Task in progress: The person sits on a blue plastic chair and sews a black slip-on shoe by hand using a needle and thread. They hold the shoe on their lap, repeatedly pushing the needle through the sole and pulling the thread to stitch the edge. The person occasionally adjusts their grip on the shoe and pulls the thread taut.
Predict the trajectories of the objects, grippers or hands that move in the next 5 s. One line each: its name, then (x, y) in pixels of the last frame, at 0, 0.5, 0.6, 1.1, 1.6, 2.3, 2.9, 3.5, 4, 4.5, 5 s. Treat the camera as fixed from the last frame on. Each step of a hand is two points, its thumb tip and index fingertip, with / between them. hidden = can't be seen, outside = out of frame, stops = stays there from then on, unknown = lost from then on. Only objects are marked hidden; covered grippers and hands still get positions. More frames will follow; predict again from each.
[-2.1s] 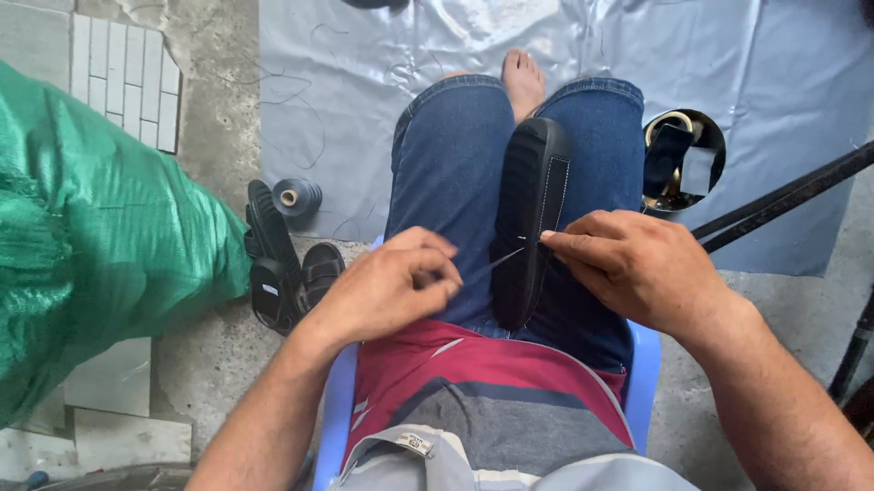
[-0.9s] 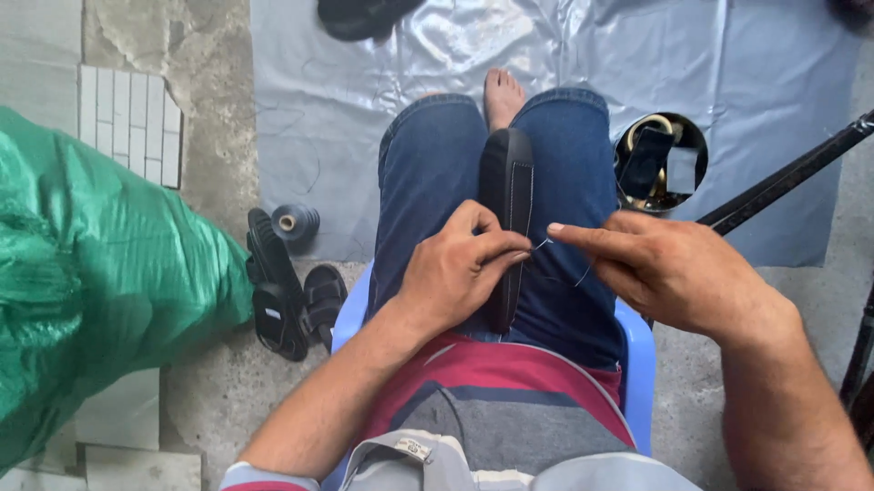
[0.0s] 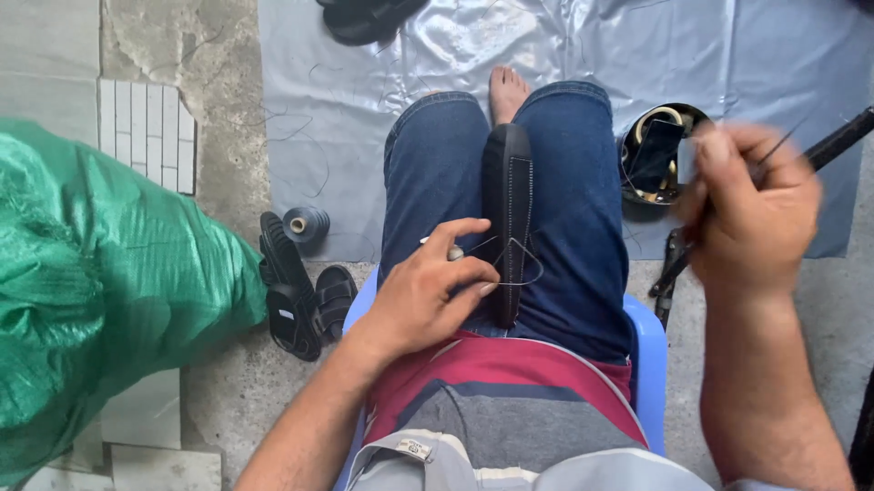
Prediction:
metal stitching awl needle: (776, 147) (652, 171) (631, 175) (543, 191) (529, 208) (510, 229) stops
thin grey sewing thread: (526, 262) (514, 268) (482, 248) (495, 230) (507, 236) (505, 236) (505, 238) (405, 266) stops
left hand: (485, 286)/(492, 285) (463, 256)/(472, 254) (449, 264)/(465, 277) (490, 262)/(485, 218) (350, 211)/(368, 223) (498, 256)/(484, 235) (496, 256)/(485, 236) (504, 266)/(499, 242) (500, 264)/(492, 242) (516, 275)/(495, 241) (511, 276)/(493, 243)
right hand: (709, 139)/(702, 142) (520, 218)/(520, 213) (515, 213)/(512, 205) (510, 205)/(510, 196) (581, 257)/(550, 217) (554, 237)/(513, 223) (552, 236)/(509, 220) (545, 237)/(512, 226) (530, 227)/(512, 224) (542, 237)/(516, 224) (539, 232)/(510, 224)

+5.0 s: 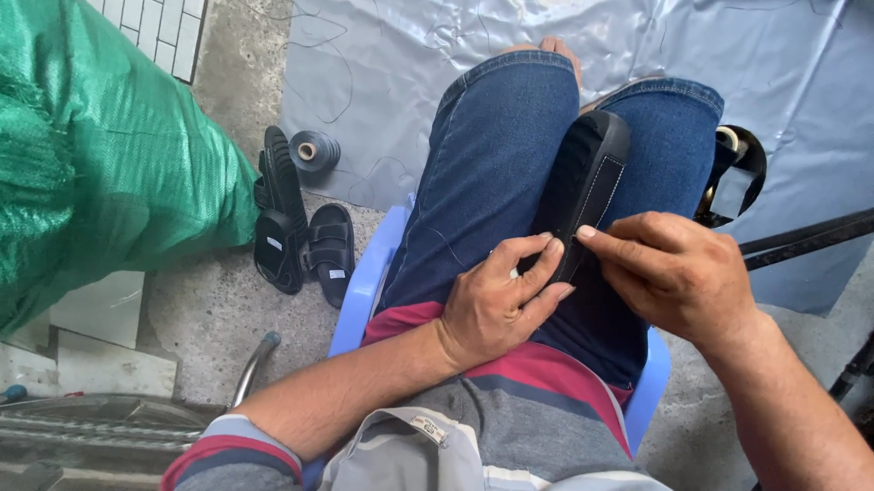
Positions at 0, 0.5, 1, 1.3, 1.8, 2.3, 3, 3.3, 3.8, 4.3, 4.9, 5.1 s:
black slip-on sandal with white stitching: (576, 214) (578, 221) (585, 220) (582, 224) (580, 226) (592, 228) (589, 232) (593, 251) (587, 240) (591, 220) (586, 216) (592, 220)
metal stitching awl needle: (578, 236) (594, 238) (587, 234) (585, 233) (647, 212) (660, 265) hidden hidden hidden hidden hidden hidden
thin grey sewing thread: (445, 247) (544, 250) (570, 229) (559, 241) (618, 249) (636, 250) (606, 268) (628, 288) (584, 273) (555, 237) (582, 216) (552, 230)
left hand: (566, 287)/(560, 248) (498, 259)/(506, 259) (548, 255)/(572, 222) (536, 229)/(568, 169) (540, 240)/(602, 207) (604, 247)/(607, 238) (575, 292)/(578, 282) (580, 307)/(585, 300) (549, 278)/(571, 225) (537, 276)/(566, 205) (542, 237)/(562, 209) (519, 233)/(543, 203)
right hand: (608, 246)/(583, 231) (618, 258)/(605, 240) (607, 254)/(595, 230) (608, 254)/(595, 230) (703, 261)/(667, 205) (635, 305)/(656, 183) (624, 291)/(610, 291) (853, 222)/outside (603, 225)/(604, 210) (604, 218)/(608, 211) (601, 213)/(602, 214) (615, 234)/(613, 225)

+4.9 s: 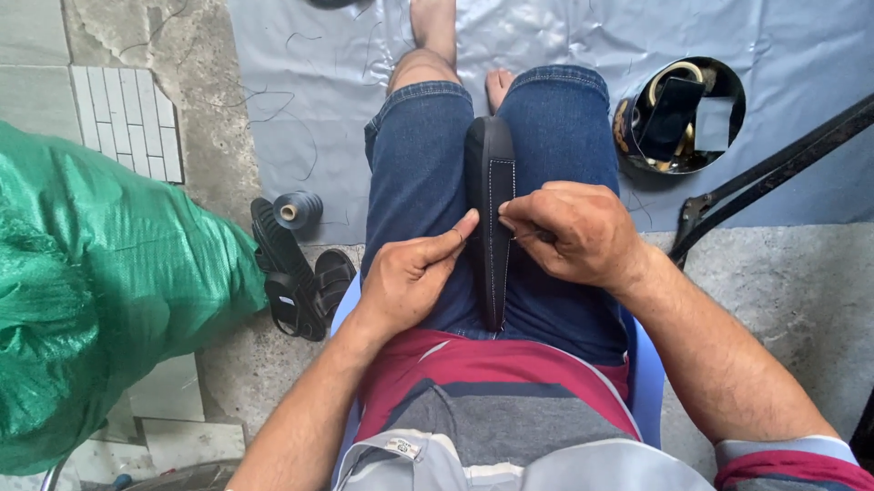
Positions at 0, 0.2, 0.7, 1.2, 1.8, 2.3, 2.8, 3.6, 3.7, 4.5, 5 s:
metal stitching awl needle: hidden hidden (505, 239) (502, 233) (502, 232) (500, 227) (503, 221) (493, 240) (494, 239) (505, 236) (503, 233)
thin grey sewing thread: (492, 224) (465, 245) (490, 243) (496, 245) (476, 239) (476, 237) (475, 236) (475, 242) (479, 244) (509, 261) (499, 263)
left hand: (463, 251)/(472, 222) (439, 254)/(454, 220) (469, 259)/(468, 204) (480, 259)/(471, 189) (490, 258)/(484, 190) (493, 254)/(482, 183) (503, 253)/(487, 178) (470, 255)/(464, 225) (467, 268)/(497, 231) (491, 274)/(484, 270) (495, 267)/(491, 270)
right hand: (507, 216)/(506, 218) (521, 233)/(516, 226) (548, 256)/(506, 233) (548, 241)/(503, 226) (539, 247)/(509, 223) (529, 225)/(503, 223) (519, 230)/(512, 219) (518, 256)/(498, 237) (525, 253)/(491, 226) (541, 240)/(507, 231) (524, 232)/(513, 229)

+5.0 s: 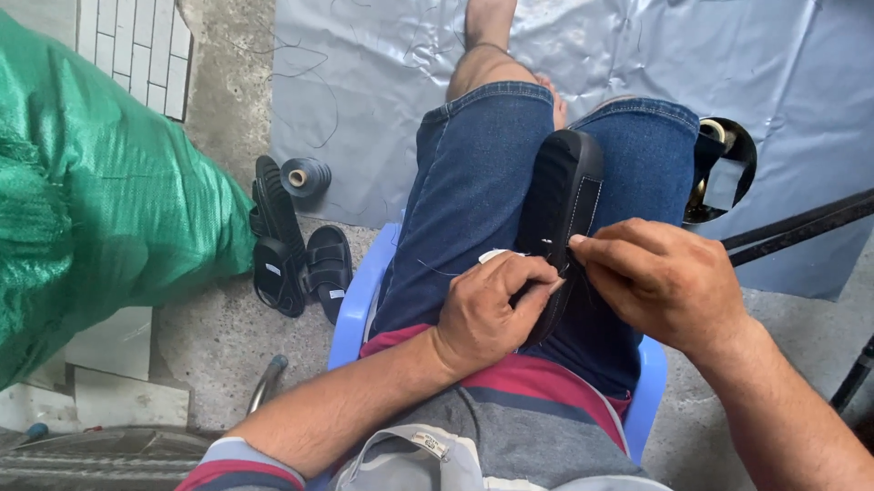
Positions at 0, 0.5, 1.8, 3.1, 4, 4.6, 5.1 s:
black slip-on sandal with white stitching: (559, 236) (558, 242) (564, 255) (565, 250) (561, 249) (561, 248) (548, 228)
metal stitching awl needle: (564, 245) (559, 246) (621, 246) (584, 257) hidden hidden hidden
thin grey sewing thread: (561, 274) (538, 244) (601, 300) (559, 270) (579, 247) (561, 233) (554, 237)
left hand: (553, 278)/(553, 279) (529, 251)/(518, 237) (578, 262)/(583, 247) (553, 296)/(552, 295) (527, 365)/(538, 384) (512, 262)/(544, 242) (558, 288)/(532, 189)
right hand: (586, 248)/(577, 243) (581, 261)/(574, 247) (673, 285)/(637, 236) (578, 277)/(597, 278) (583, 243)/(587, 232) (591, 240)/(584, 235) (723, 199)/(706, 205)

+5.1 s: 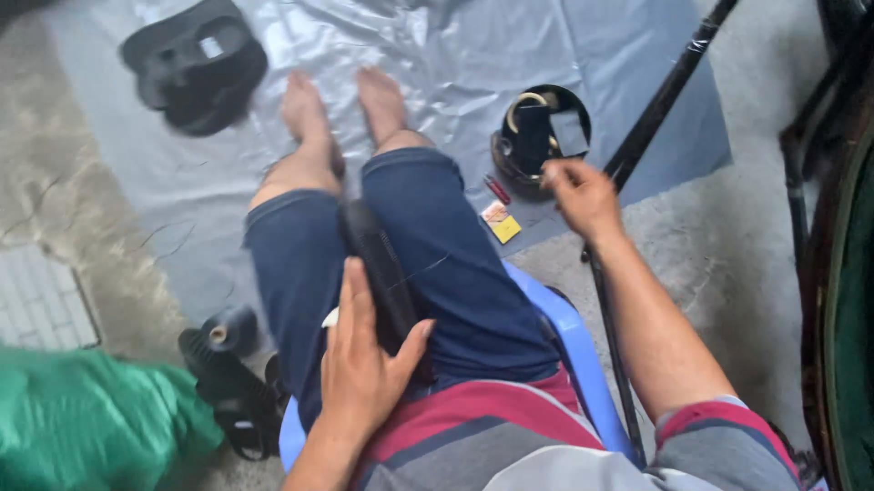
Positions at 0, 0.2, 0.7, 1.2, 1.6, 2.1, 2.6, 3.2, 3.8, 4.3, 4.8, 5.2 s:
black slip-on sandal with white stitching: (384, 286) (402, 262) (436, 239) (440, 229) (450, 231) (415, 293) (397, 271) (390, 265) (392, 262) (392, 261) (395, 255) (385, 255)
metal stitching awl needle: hidden hidden hidden hidden hidden hidden hidden (430, 225) (408, 262) (407, 260) (411, 252) (402, 256)
left hand: (426, 328)/(353, 263) (439, 314)/(381, 248) (475, 281)/(431, 226) (479, 282)/(432, 219) (474, 288)/(431, 227) (440, 330)/(400, 287) (420, 314)/(382, 251) (365, 309)/(350, 248) (404, 293)/(369, 237) (403, 292)/(369, 239) (414, 280)/(385, 229) (406, 284)/(373, 235)
right hand: (551, 169)/(544, 179) (523, 213)/(518, 211) (509, 142)/(546, 119) (534, 130)/(580, 113) (470, 198)/(462, 161) (413, 298)/(421, 222) (395, 262)/(392, 219) (465, 248)/(440, 220) (445, 251)/(405, 255) (445, 247)/(403, 252) (445, 250)/(413, 245) (424, 247)/(402, 250)

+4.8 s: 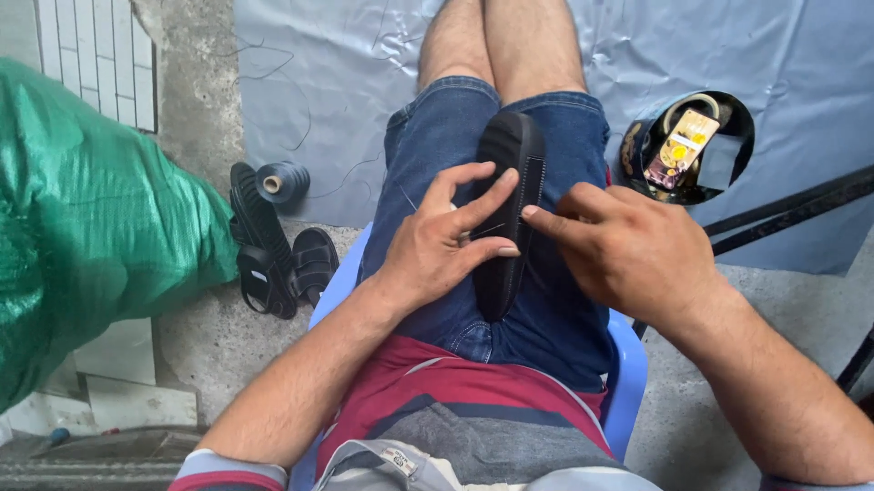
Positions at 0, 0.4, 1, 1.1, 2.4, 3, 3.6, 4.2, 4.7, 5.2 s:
metal stitching awl needle: (522, 218) (512, 219) (517, 219) (519, 220) (559, 229) hidden hidden hidden hidden hidden
thin grey sewing thread: (488, 229) (485, 235) (493, 233) (499, 228) (532, 234) (517, 235) (536, 249) (493, 240) (516, 217) (509, 228)
left hand: (512, 250)/(511, 181) (501, 251)/(498, 184) (499, 247)/(500, 186) (480, 240)/(487, 202) (517, 260)/(529, 201) (514, 241)/(516, 235) (501, 280)/(507, 275) (476, 277)/(499, 285) (490, 246)/(498, 208) (341, 178)/(381, 177)
right hand: (560, 235)/(528, 212) (540, 221)/(518, 213) (541, 229)/(526, 215) (546, 232)/(528, 214) (615, 266)/(571, 219) (530, 253)/(525, 258) (779, 159)/(779, 159) (534, 215)/(530, 206) (540, 217)/(533, 207) (564, 261)/(565, 206)

